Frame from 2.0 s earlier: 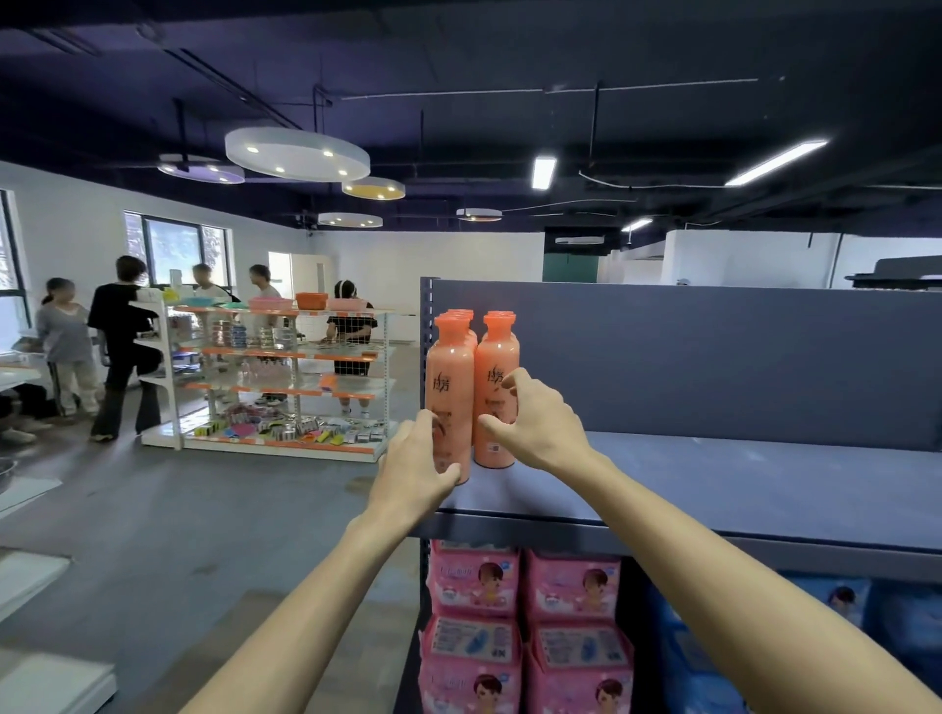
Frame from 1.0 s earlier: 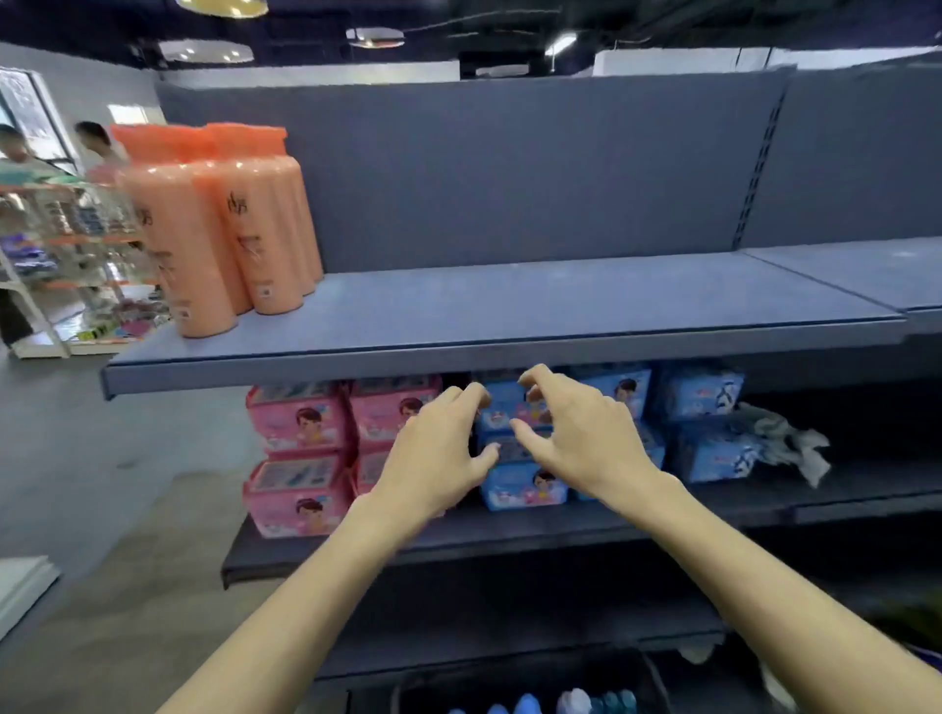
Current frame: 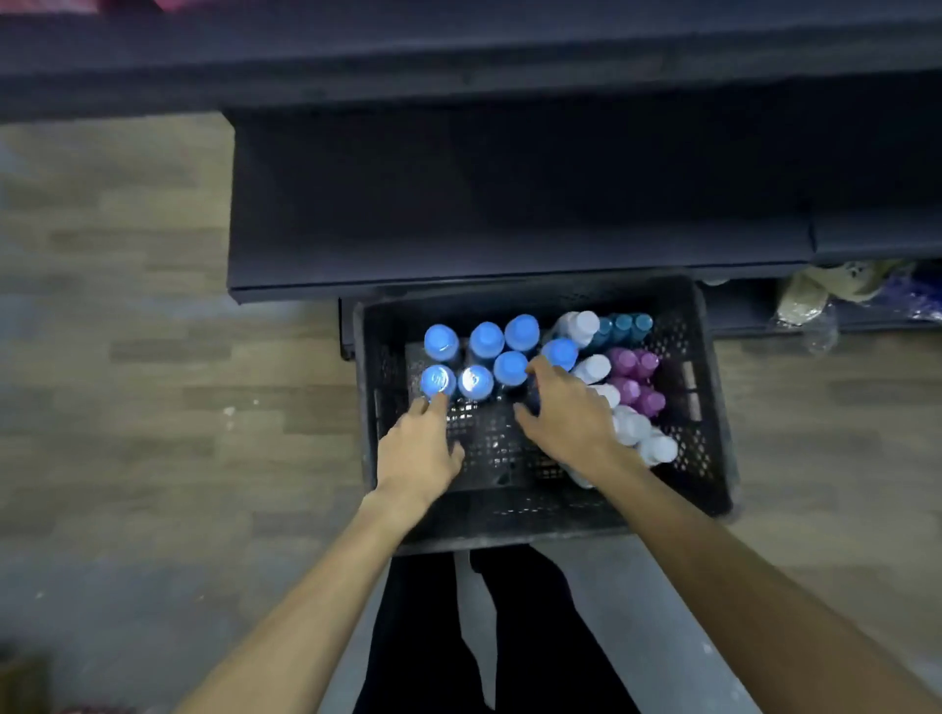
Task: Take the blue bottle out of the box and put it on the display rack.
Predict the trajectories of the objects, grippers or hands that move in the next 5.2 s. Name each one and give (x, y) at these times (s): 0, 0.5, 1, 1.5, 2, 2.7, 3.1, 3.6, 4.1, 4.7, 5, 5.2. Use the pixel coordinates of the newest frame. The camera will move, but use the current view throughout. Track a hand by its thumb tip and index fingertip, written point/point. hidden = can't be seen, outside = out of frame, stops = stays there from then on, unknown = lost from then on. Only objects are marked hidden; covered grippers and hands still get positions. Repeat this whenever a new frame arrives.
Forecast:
blue shampoo bottle: (475, 383) (467, 379) (471, 374) (452, 245) hidden hidden hidden hidden hidden hidden hidden hidden
left hand: (458, 442)/(444, 400) (442, 450)/(432, 421) (441, 443)/(431, 412) (469, 326)/(441, 246) unknown
right hand: (517, 401)/(532, 369) (468, 397)/(472, 365) (472, 383)/(485, 351) (447, 208)/(463, 124) unknown

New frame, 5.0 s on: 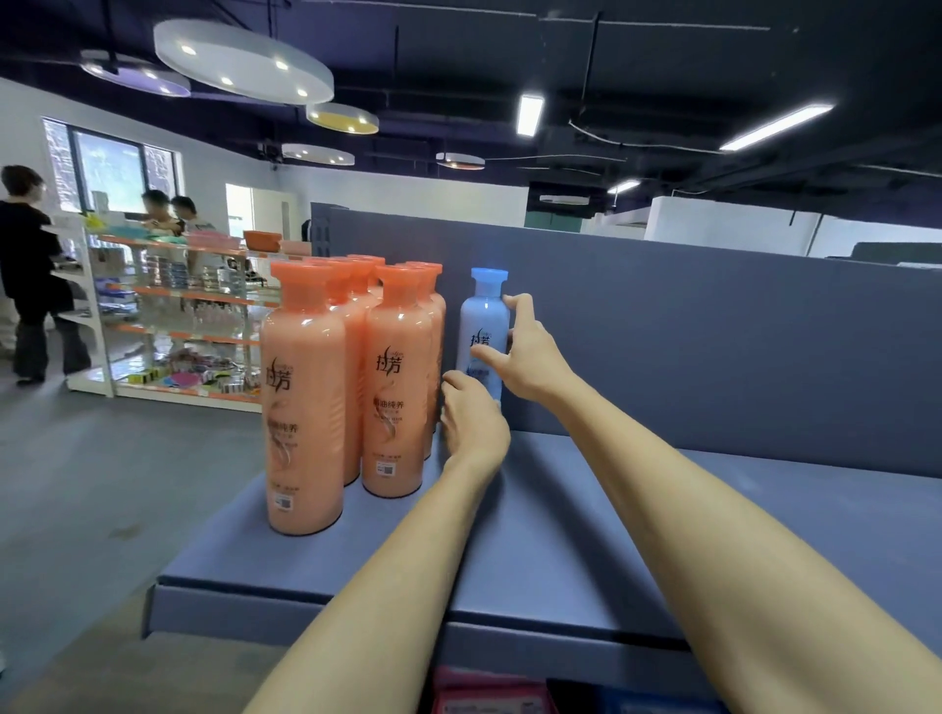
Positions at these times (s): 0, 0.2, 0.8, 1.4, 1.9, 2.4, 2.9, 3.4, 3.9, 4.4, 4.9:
blue shampoo bottle: outside outside outside outside outside outside outside outside outside outside (696, 522)
left hand: (490, 403)/(452, 378) (505, 419)/(476, 377) (514, 518)/(527, 463) outside outside outside outside outside outside outside (743, 600)/(650, 532)
right hand: (472, 347)/(499, 304) (489, 369)/(534, 304) (622, 465)/(620, 407) outside outside outside outside outside outside outside/(909, 683) (732, 519)/(770, 421)

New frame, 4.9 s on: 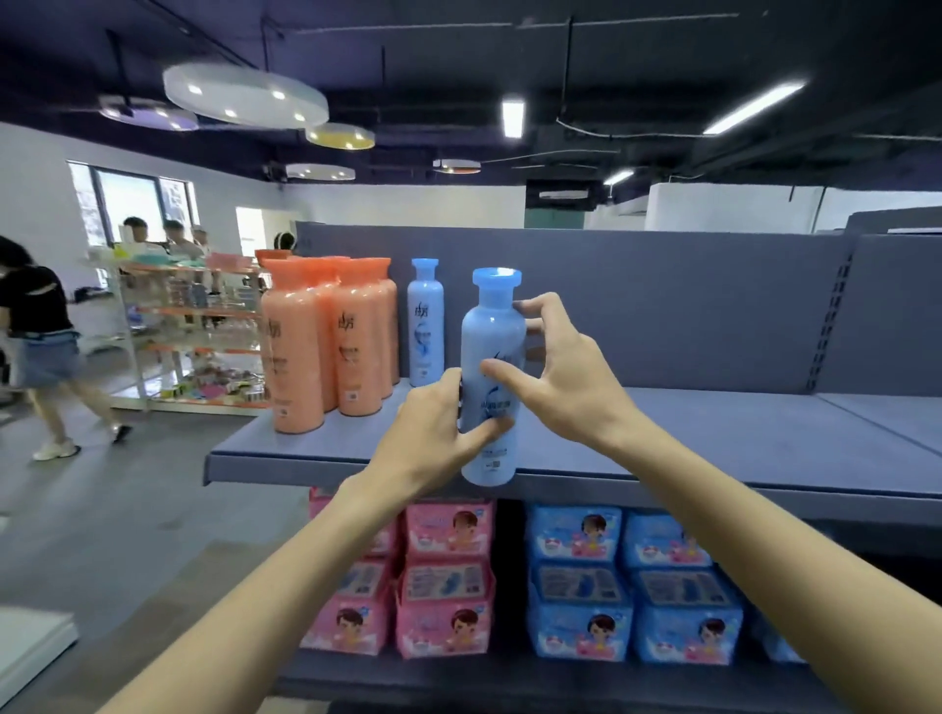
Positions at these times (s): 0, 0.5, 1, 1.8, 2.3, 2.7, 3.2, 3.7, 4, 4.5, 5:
blue shampoo bottle: (492, 378) (451, 357) (425, 341) (419, 330) (413, 321) (418, 328) stops
left hand: (511, 413)/(480, 394) (465, 391)/(432, 375) (434, 376)/(408, 358) (416, 366)/(400, 346) (418, 383)/(404, 368) (408, 408)/(396, 388) (453, 533)/(427, 505) outside outside outside outside
right hand: (485, 363)/(513, 317) (452, 357)/(471, 315) (424, 341)/(439, 302) (415, 331)/(430, 296) (415, 335)/(434, 281) (445, 366)/(461, 333) (498, 532)/(522, 487) outside outside outside outside

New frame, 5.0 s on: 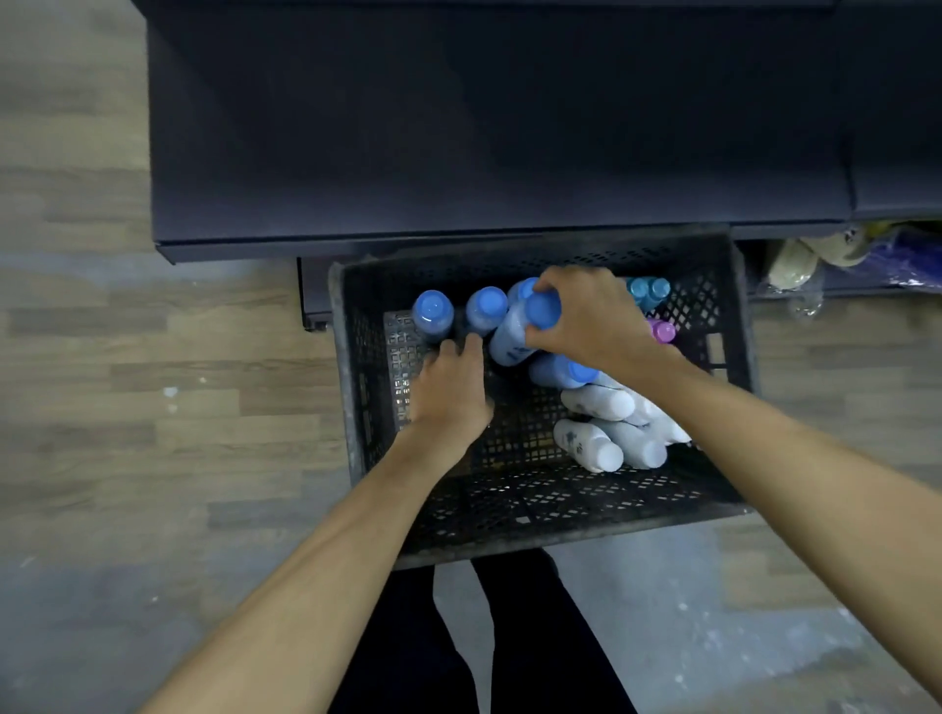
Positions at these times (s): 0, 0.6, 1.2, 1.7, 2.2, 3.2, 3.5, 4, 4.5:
blue shampoo bottle: (524, 324) (596, 189) hidden hidden hidden hidden hidden hidden hidden
left hand: (482, 399)/(474, 346) (570, 302)/(519, 232) (767, 13)/outside unknown
right hand: (528, 326)/(538, 295) (666, 115)/outside unknown

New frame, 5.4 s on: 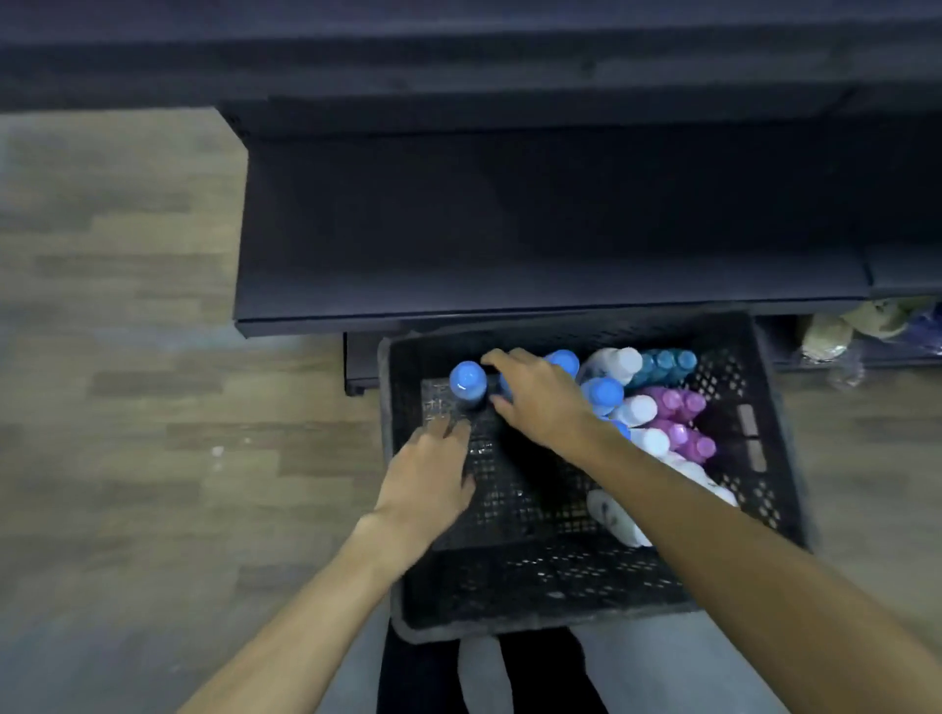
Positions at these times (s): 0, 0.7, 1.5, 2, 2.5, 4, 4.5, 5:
left hand: (472, 468)/(466, 422) (478, 465)/(457, 419) outside unknown
right hand: (497, 395)/(489, 364) (479, 364)/(485, 326) unknown

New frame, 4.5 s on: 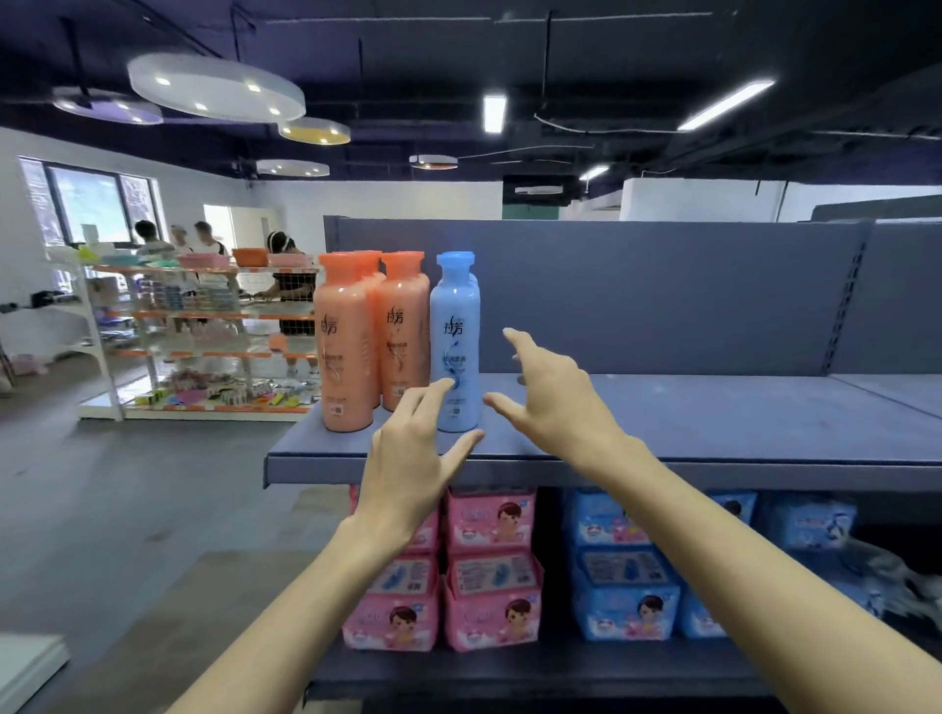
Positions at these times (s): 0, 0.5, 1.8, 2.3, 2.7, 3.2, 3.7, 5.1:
blue shampoo bottle: outside outside outside outside outside (632, 654) (632, 465) (516, 312)
left hand: (480, 427)/(450, 376) (567, 670)/(544, 611) outside outside outside outside/(619, 678) (657, 530)/(615, 486) (528, 360)/(498, 351)
right hand: (486, 394)/(508, 328) (597, 660)/(609, 610) outside outside outside/(617, 712) (627, 654)/(640, 602) (634, 447)/(652, 390) (515, 318)/(531, 289)

